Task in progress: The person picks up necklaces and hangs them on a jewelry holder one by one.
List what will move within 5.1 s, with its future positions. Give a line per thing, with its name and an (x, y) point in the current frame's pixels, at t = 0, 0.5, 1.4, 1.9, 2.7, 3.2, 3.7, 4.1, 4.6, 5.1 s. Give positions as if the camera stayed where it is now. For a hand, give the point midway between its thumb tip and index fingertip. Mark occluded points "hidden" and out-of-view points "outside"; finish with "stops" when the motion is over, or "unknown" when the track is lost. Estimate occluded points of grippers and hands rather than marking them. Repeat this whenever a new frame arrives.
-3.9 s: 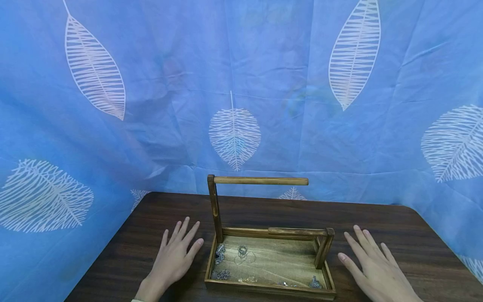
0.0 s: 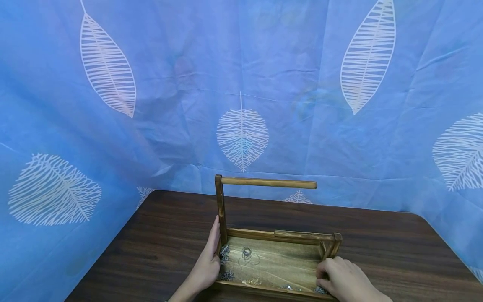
silver chain necklace: (321, 290) (321, 290) (321, 290) (321, 290) (321, 290) hidden hidden hidden hidden (327, 281)

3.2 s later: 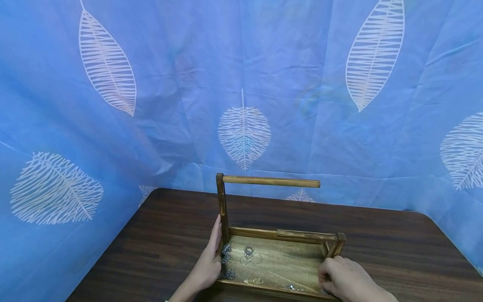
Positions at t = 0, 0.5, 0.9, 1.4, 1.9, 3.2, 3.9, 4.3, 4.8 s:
right hand: (328, 290) (328, 291) (330, 291) (331, 287) (329, 293) (330, 294) (332, 288) (334, 281) (332, 286)

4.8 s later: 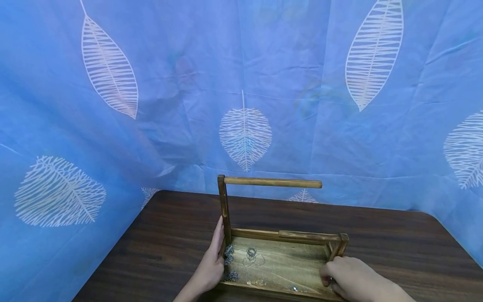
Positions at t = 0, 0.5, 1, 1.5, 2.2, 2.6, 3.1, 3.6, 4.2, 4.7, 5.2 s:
silver chain necklace: hidden hidden (329, 279) (328, 280) (329, 281) (329, 283) (327, 280) (322, 268) (324, 262) (309, 252) (297, 235)
right hand: (335, 287) (335, 287) (333, 282) (338, 279) (339, 282) (341, 281) (337, 272) (338, 251) (330, 227) (318, 210) (301, 189)

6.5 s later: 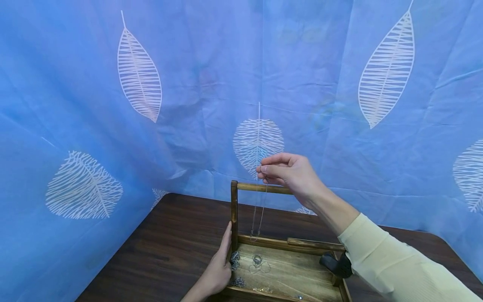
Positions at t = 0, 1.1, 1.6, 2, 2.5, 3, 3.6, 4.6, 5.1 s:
silver chain necklace: (259, 210) (288, 209) (304, 208) (318, 210) (334, 210) (334, 209) (315, 208) (269, 209) (254, 212)
right hand: (268, 166) (297, 165) (313, 163) (327, 163) (344, 164) (346, 163) (326, 163) (277, 167) (261, 171)

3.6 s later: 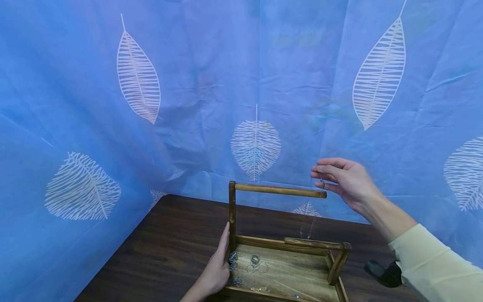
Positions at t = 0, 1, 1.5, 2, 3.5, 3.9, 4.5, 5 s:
silver chain necklace: (312, 208) (267, 209) (252, 212) (245, 218) (240, 220) stops
right hand: (322, 164) (274, 168) (258, 172) (248, 178) (244, 200) (249, 234) (272, 275) (266, 286)

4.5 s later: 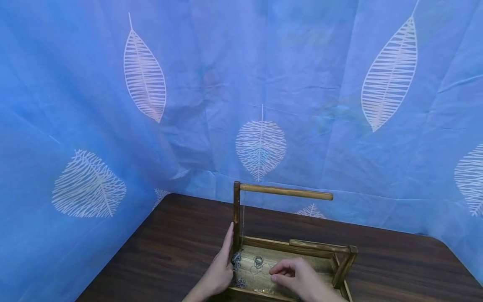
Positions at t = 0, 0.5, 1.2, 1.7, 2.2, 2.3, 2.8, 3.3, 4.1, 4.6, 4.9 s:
gold chain necklace: (263, 291) (263, 291) (263, 291) (263, 291) (261, 289) (261, 289) (261, 289) (258, 283) (255, 263) (255, 239) (258, 224)
right hand: (276, 277) (270, 287) (271, 290) (268, 289) (269, 290) (269, 290) (269, 287) (264, 280) (262, 253) (265, 228) (267, 210)

